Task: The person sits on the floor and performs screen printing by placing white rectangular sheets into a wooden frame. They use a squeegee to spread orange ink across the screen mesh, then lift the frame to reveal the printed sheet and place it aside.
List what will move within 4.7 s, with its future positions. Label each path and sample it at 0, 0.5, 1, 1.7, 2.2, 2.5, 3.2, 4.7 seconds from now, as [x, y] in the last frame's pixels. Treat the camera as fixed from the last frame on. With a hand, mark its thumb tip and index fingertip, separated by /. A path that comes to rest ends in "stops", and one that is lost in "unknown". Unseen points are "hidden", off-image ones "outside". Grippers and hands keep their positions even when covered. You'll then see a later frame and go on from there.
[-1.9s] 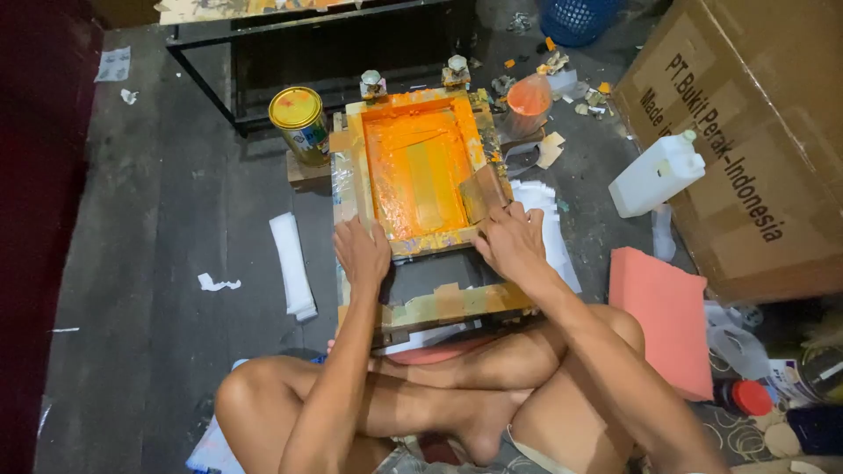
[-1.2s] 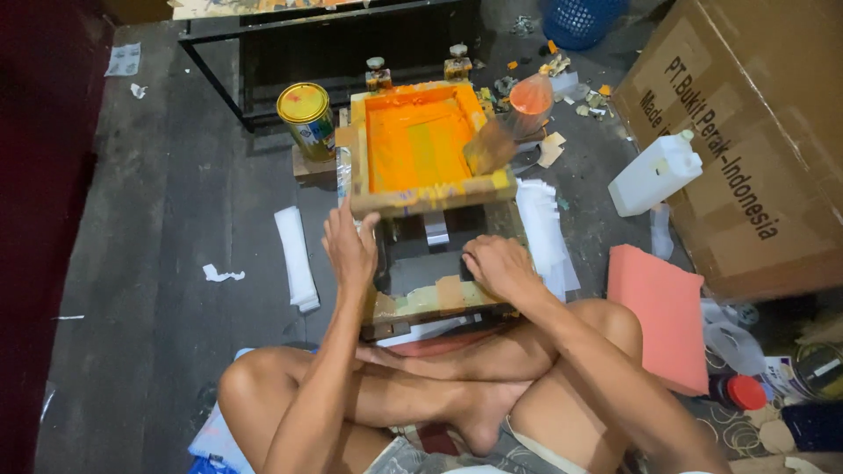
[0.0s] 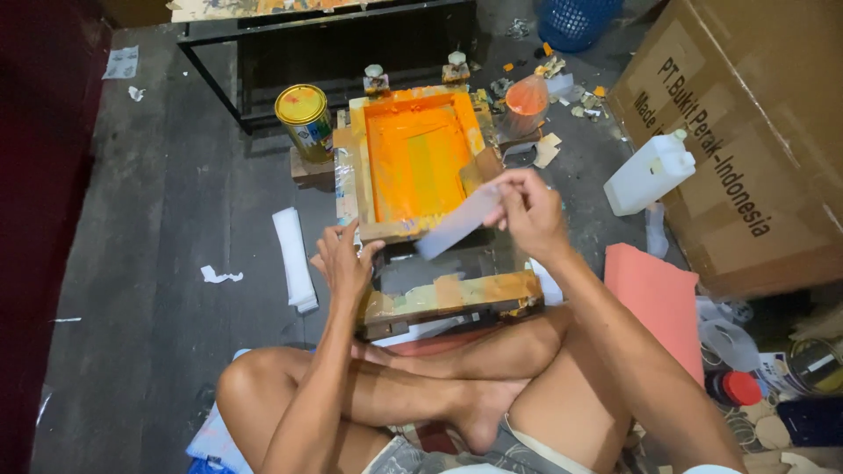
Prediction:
white rectangular sheet: [460, 221] [359, 178] [259, 213] [292, 251] stops
left hand: [383, 241]/[358, 222] [315, 222]/[339, 233] [262, 231]/[270, 235] [292, 262]/[293, 275] [290, 263]/[291, 276] [274, 246]/[277, 249] [560, 248]/[566, 247] [542, 236]/[544, 238]
right hand: [503, 185]/[491, 181] [380, 181]/[376, 177] [292, 255]/[297, 226] [310, 275]/[310, 270] [310, 278]/[311, 277] [303, 264]/[300, 258] [547, 247]/[551, 240] [576, 229]/[576, 224]

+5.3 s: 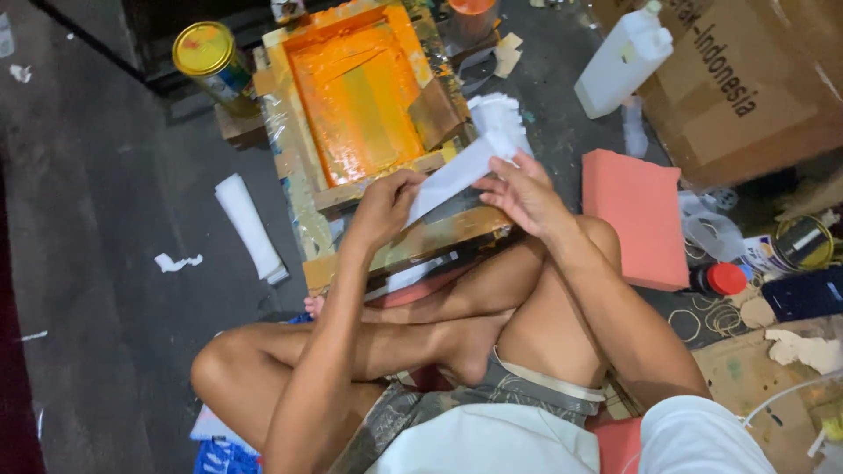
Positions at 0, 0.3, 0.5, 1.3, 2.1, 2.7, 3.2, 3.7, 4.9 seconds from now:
white rectangular sheet: [454, 176] [428, 214] [427, 219] [427, 201] [398, 213] [371, 209] [399, 199] [403, 192] [398, 187]
white rectangular sheet: [454, 176] [428, 217] [428, 224] [402, 237] stops
left hand: [418, 187]/[429, 178] [397, 225]/[398, 210] [402, 246]/[396, 220] [425, 215]/[428, 211] [385, 211]/[391, 207] [318, 221]/[326, 218] [402, 192]/[408, 195] [340, 224]/[348, 221] [336, 216]/[311, 199]
right hand: [488, 162]/[496, 156] [460, 202]/[465, 186] [459, 200]/[465, 200] [447, 184]/[447, 182] [405, 206]/[399, 189] [452, 187]/[434, 185] [414, 178]/[394, 172] [463, 153]/[462, 123] [452, 203]/[436, 194]

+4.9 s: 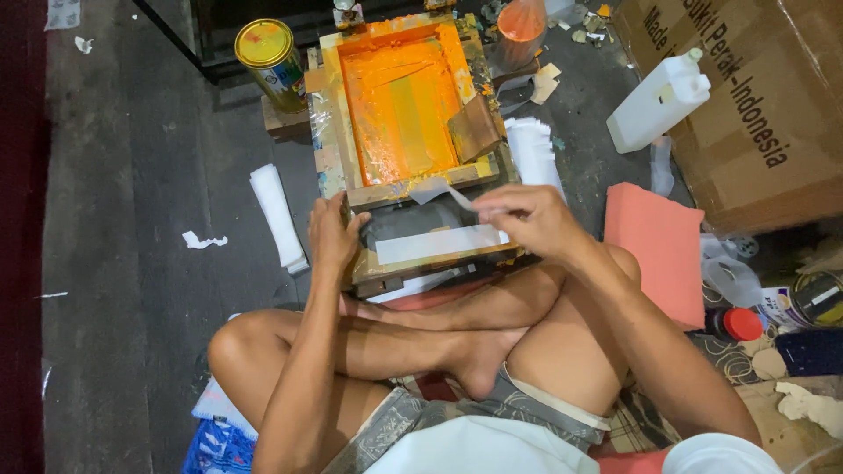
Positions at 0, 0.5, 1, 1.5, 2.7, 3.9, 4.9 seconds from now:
wooden screen frame with orange ink: [408, 111] [404, 82] [397, 55] [397, 55] [407, 100] [414, 111] [414, 111]
wooden squeegee: [474, 128] [474, 128] [474, 128] [474, 128] [474, 128] [405, 76] [430, 162]
white rectangular sheet: [440, 191] [423, 189] [416, 152] [409, 148] [424, 186] hidden hidden
left hand: [366, 214]/[344, 195] [341, 164]/[331, 152] [316, 105]/[306, 91] [317, 105]/[306, 92] [357, 191]/[342, 179] [360, 137]/[343, 136] [365, 146]/[347, 146]
right hand: [488, 213]/[473, 202] [460, 216]/[445, 210] [429, 223]/[429, 203] [414, 212]/[418, 195] [484, 173]/[472, 168] [414, 79]/[415, 78] [429, 170]/[434, 171]

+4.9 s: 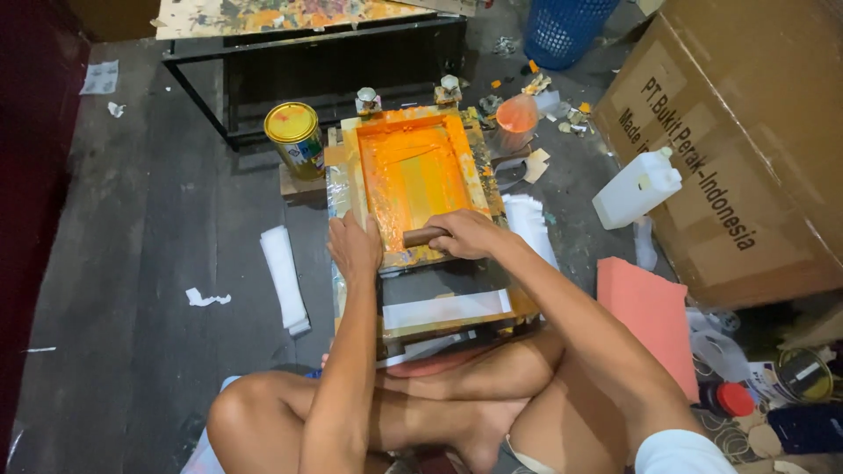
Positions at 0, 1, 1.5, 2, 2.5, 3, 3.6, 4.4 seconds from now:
wooden squeegee: [432, 236] [411, 174] [409, 172] [426, 238] [431, 243] [423, 217] [409, 156] [433, 239]
left hand: [370, 216]/[353, 215] [363, 193]/[347, 191] [364, 192]/[345, 189] [372, 216]/[351, 215] [370, 224]/[350, 220] [365, 205]/[348, 201] [361, 190]/[346, 188] [371, 221]/[352, 219]
right hand: [431, 243]/[435, 244] [424, 186]/[412, 176] [416, 183]/[408, 177] [430, 242]/[427, 243] [434, 246]/[431, 234] [433, 230]/[425, 215] [425, 170]/[414, 160] [440, 243]/[432, 235]

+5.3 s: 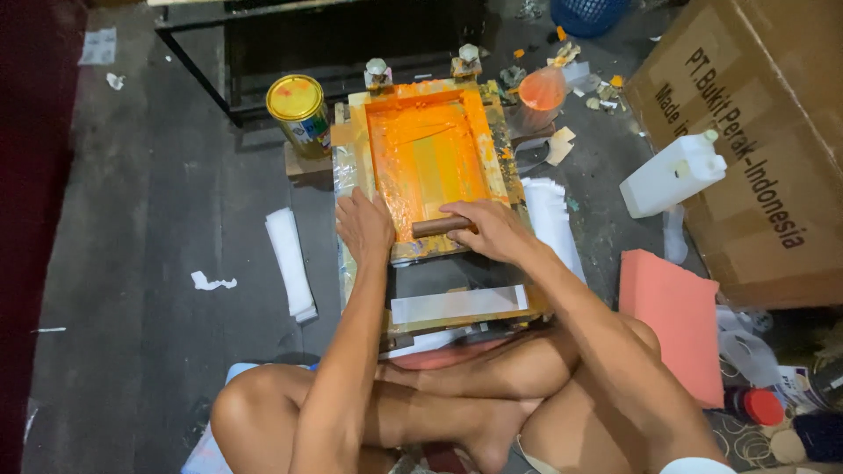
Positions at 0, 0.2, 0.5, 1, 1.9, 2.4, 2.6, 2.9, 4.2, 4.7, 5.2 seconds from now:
wooden squeegee: [441, 226] [435, 208] [430, 144] [430, 186] [447, 238] [445, 233] [436, 188] [431, 144] [445, 232] [443, 231] [435, 168]
left hand: [376, 196]/[359, 194] [373, 181]/[357, 180] [371, 167]/[355, 167] [374, 170]/[355, 169] [381, 222]/[363, 219] [377, 200]/[362, 200] [374, 181]/[359, 181] [369, 162]/[358, 164] [381, 215]/[363, 214] [377, 214]/[362, 212] [375, 186]/[359, 186]
right hand: [453, 231]/[445, 217] [456, 213]/[441, 205] [435, 152]/[429, 137] [440, 190]/[429, 178] [456, 244]/[452, 224] [456, 237]/[443, 220] [456, 192]/[439, 180] [440, 146]/[428, 135] [450, 240]/[449, 223] [452, 241]/[452, 210] [449, 174]/[444, 162]

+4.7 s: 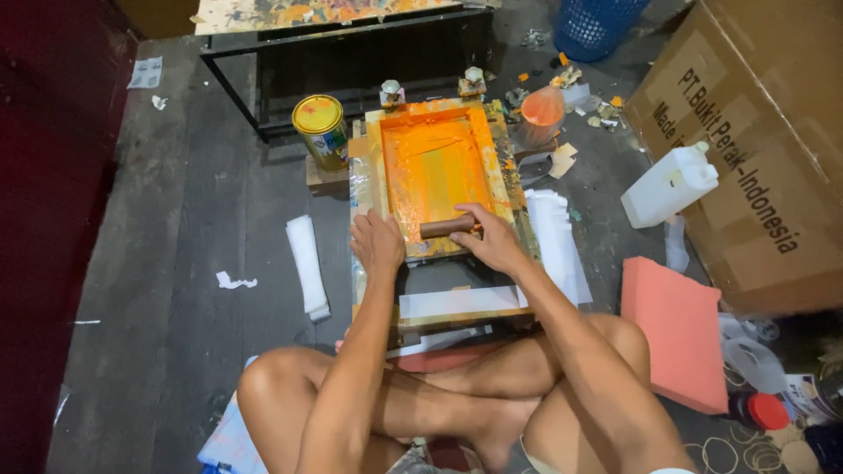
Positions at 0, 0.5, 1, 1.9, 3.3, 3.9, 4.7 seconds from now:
wooden squeegee: [448, 228] [441, 171] [431, 159] [448, 229] [429, 151] [437, 200] [448, 234]
left hand: [388, 214]/[374, 214] [387, 190]/[373, 190] [384, 176]/[373, 176] [391, 216]/[374, 216] [383, 177]/[371, 176] [386, 181]/[371, 180] [393, 214]/[374, 209]
right hand: [455, 237]/[456, 209] [454, 177]/[449, 166] [440, 163]/[435, 154] [454, 233]/[452, 220] [442, 155]/[431, 145] [447, 206]/[439, 198] [446, 241]/[451, 223]

